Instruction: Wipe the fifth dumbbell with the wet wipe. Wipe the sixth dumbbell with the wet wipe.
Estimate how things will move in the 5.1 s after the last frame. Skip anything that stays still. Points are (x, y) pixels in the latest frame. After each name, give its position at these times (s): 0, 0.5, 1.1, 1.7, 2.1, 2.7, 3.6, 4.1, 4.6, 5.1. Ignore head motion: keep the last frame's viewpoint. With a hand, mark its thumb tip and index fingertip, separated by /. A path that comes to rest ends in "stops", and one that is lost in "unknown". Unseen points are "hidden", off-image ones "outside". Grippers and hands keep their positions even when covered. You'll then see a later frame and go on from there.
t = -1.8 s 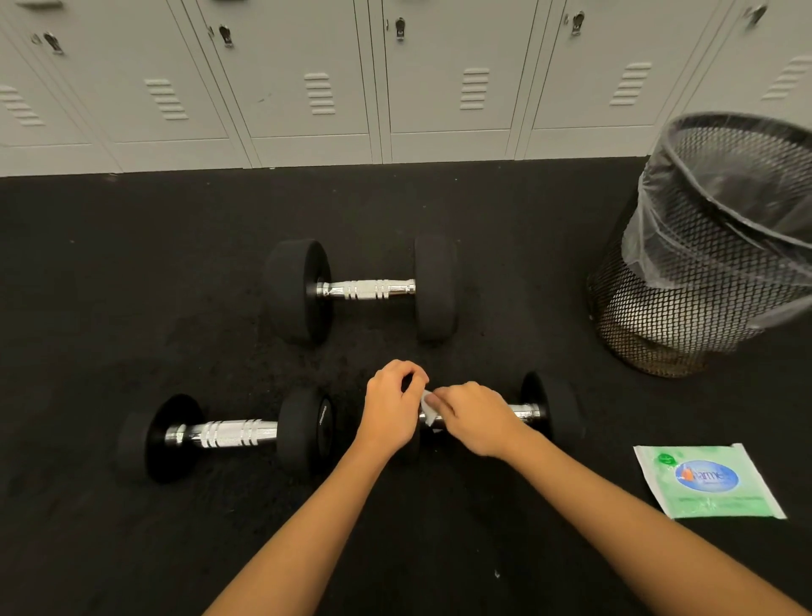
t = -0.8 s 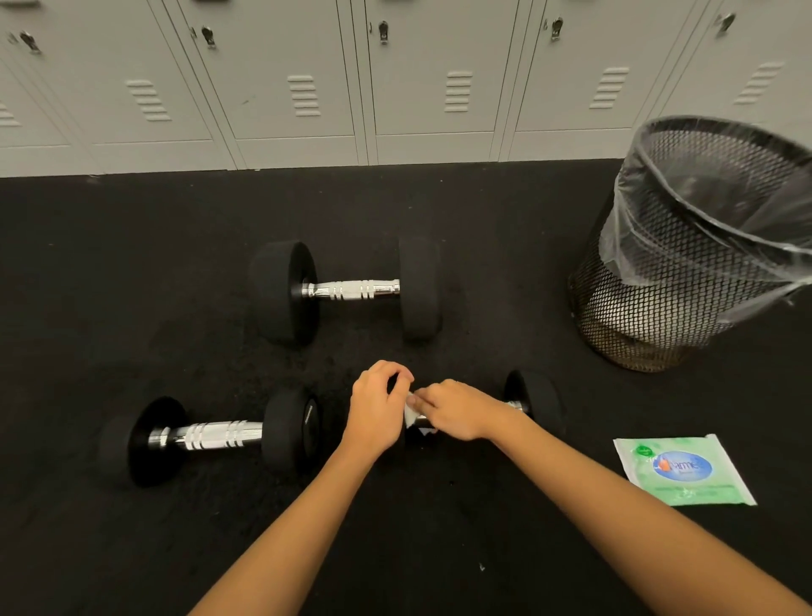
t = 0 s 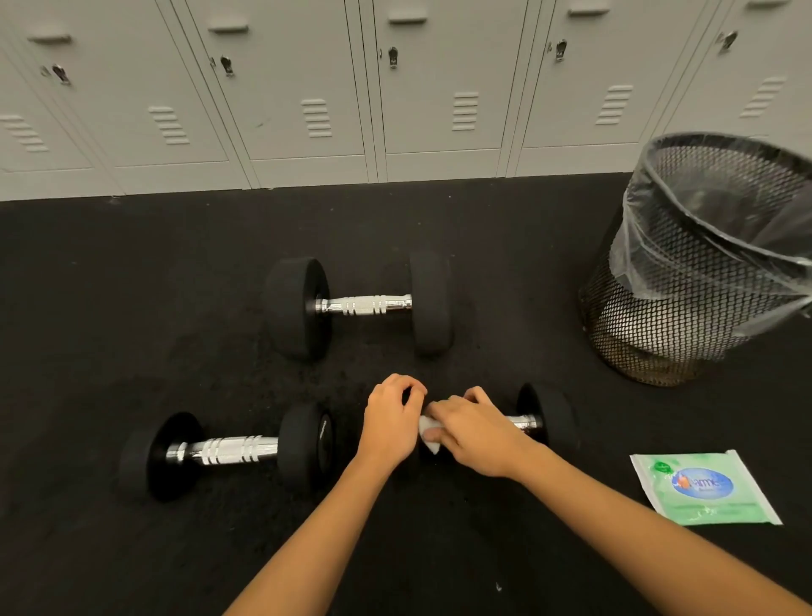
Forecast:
white wet wipe: (430, 433) (470, 399) (480, 373) (501, 389) (528, 417) (524, 415) (528, 415) (527, 419) (527, 422) (519, 416)
left hand: (417, 385)/(428, 389) (479, 376)/(466, 384) (490, 377)/(477, 366) (484, 405)/(489, 385) (538, 443)/(527, 397) (523, 425)/(519, 415) (523, 451)/(519, 411) (499, 406)/(491, 434) (524, 424)/(516, 412) (505, 458)/(504, 418)
right hand: (424, 430)/(430, 430) (457, 407)/(458, 391) (494, 388)/(507, 351) (531, 393)/(539, 374) stops

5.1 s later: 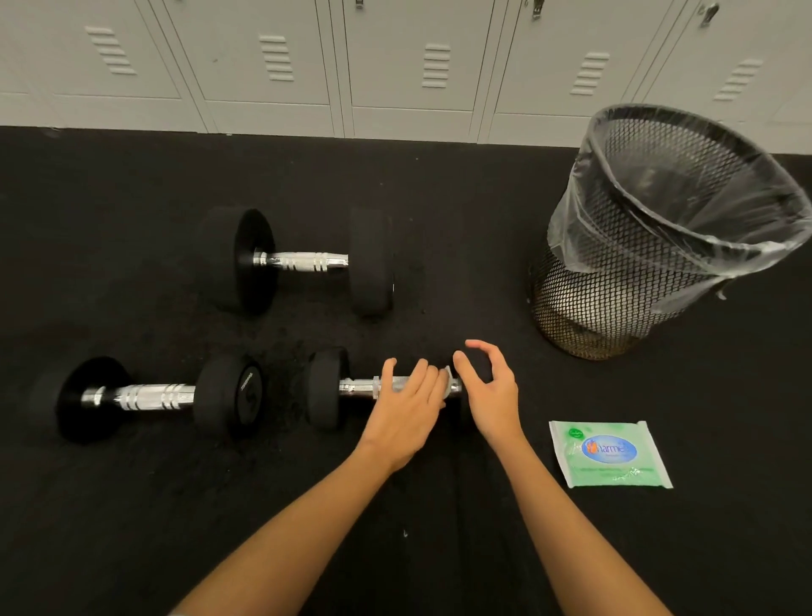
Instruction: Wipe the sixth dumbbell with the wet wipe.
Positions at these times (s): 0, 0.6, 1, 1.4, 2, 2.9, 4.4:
left hand: (428, 418)/(432, 381) (439, 373)/(434, 379) (448, 382)/(442, 378) (450, 394)/(446, 372) (450, 388)/(446, 371) (446, 366)/(436, 381) (447, 388)/(443, 374)

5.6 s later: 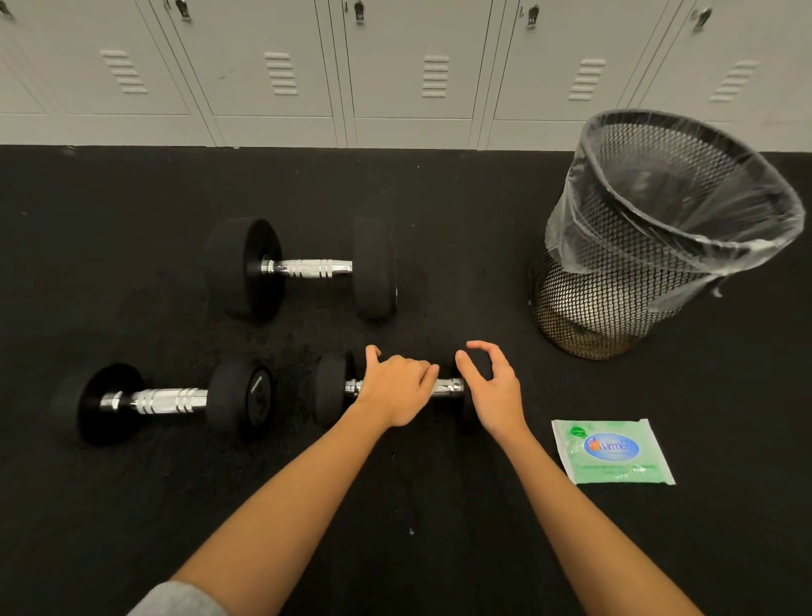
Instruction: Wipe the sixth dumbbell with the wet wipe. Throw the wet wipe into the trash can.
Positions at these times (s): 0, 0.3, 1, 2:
white wet wipe: hidden hidden (443, 317) (679, 102)
left hand: (435, 364)/(426, 383) (431, 359)/(426, 374) (463, 325)/(447, 296) (638, 68)/(646, 47)
right hand: (460, 353)/(466, 342) (460, 353)/(467, 341) (458, 296)/(457, 307) (685, 90)/(679, 93)

